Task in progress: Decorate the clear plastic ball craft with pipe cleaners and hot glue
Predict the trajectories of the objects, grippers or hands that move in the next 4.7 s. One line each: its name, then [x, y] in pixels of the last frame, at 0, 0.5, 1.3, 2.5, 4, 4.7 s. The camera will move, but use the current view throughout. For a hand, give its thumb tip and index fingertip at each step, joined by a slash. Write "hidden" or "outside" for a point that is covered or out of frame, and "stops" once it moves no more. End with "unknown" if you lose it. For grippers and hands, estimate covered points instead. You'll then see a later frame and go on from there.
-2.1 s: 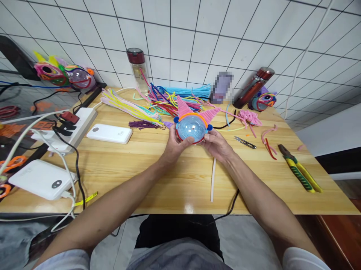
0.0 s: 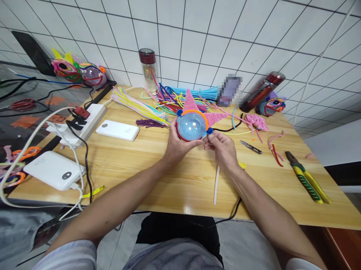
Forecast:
clear plastic ball craft with blue and pink pipe cleaners: [192, 126] [194, 127] [193, 127] [198, 128] [205, 126] [206, 125]
left hand: [204, 143]/[178, 116] [206, 144]/[180, 117] [205, 143]/[180, 119] [180, 125]/[182, 123] [189, 126]/[189, 116] [191, 126]/[193, 115]
right hand: [206, 133]/[207, 138] [204, 137]/[207, 137] [205, 136]/[206, 137] [209, 134]/[207, 129] [212, 132]/[213, 125] [213, 132]/[212, 125]

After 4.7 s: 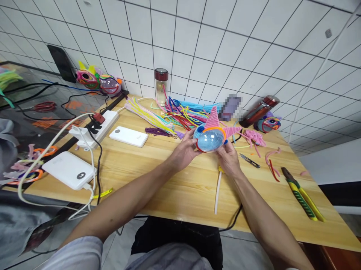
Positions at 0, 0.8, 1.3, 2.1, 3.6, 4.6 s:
clear plastic ball craft with blue and pink pipe cleaners: [210, 139] [211, 139] [213, 138] [200, 144] [198, 142] [187, 133]
left hand: [198, 139]/[200, 129] [198, 140]/[200, 129] [199, 140]/[200, 129] [191, 139]/[195, 139] [194, 142]/[192, 129] [194, 147]/[181, 120]
right hand: [217, 145]/[216, 139] [216, 146]/[216, 139] [216, 146]/[216, 138] [209, 148]/[202, 145] [229, 172]/[229, 162] unknown

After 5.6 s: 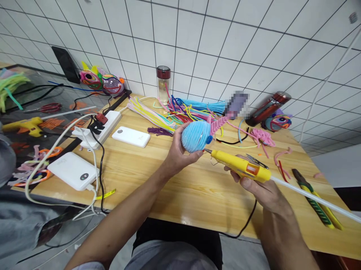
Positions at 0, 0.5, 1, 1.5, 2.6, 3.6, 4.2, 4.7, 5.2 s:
right hand: [239, 180]/[227, 168] [239, 179]/[226, 170] [239, 180]/[227, 169] [239, 180]/[228, 170] [239, 180]/[230, 170] [239, 181]/[229, 166] [239, 180]/[229, 167] [239, 180]/[229, 166] [251, 178]/[239, 164]

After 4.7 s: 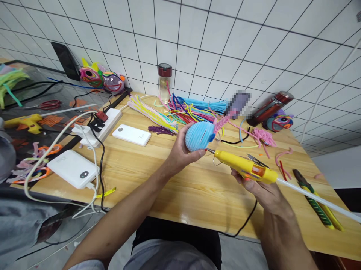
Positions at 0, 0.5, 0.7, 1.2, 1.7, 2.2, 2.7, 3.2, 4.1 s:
small black thread snips: [258, 160] [258, 160] [258, 160] [258, 160] [255, 159] [257, 165] [265, 147] [224, 154] [215, 154]
left hand: [207, 151]/[193, 125] [206, 151]/[193, 125] [203, 148]/[190, 125] [196, 143]/[187, 126] [204, 152]/[193, 129] [201, 147]/[194, 128] [203, 151]/[194, 128] stops
right hand: [241, 180]/[230, 166] [254, 179]/[241, 164] [259, 167]/[247, 152] [234, 169]/[234, 158] [255, 159]/[253, 159] [256, 167]/[253, 164] [266, 155]/[259, 151] [221, 154]/[221, 153] [216, 154]/[217, 156]

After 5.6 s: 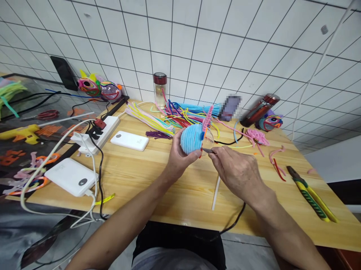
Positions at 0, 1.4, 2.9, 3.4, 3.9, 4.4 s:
left hand: [201, 151]/[186, 129] [200, 152]/[185, 130] [203, 153]/[183, 131] [193, 151]/[183, 131] [202, 153]/[180, 131] [201, 152]/[179, 131]

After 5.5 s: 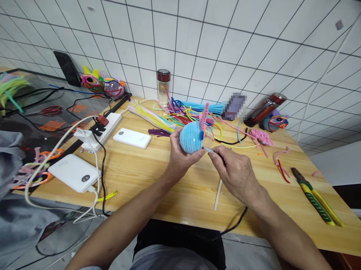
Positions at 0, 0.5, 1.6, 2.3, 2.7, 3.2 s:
right hand: [210, 152]/[211, 159] [211, 153]/[211, 158] [211, 152]/[211, 160] [210, 153]/[207, 153] [210, 153]/[207, 155] [209, 153]/[208, 157]

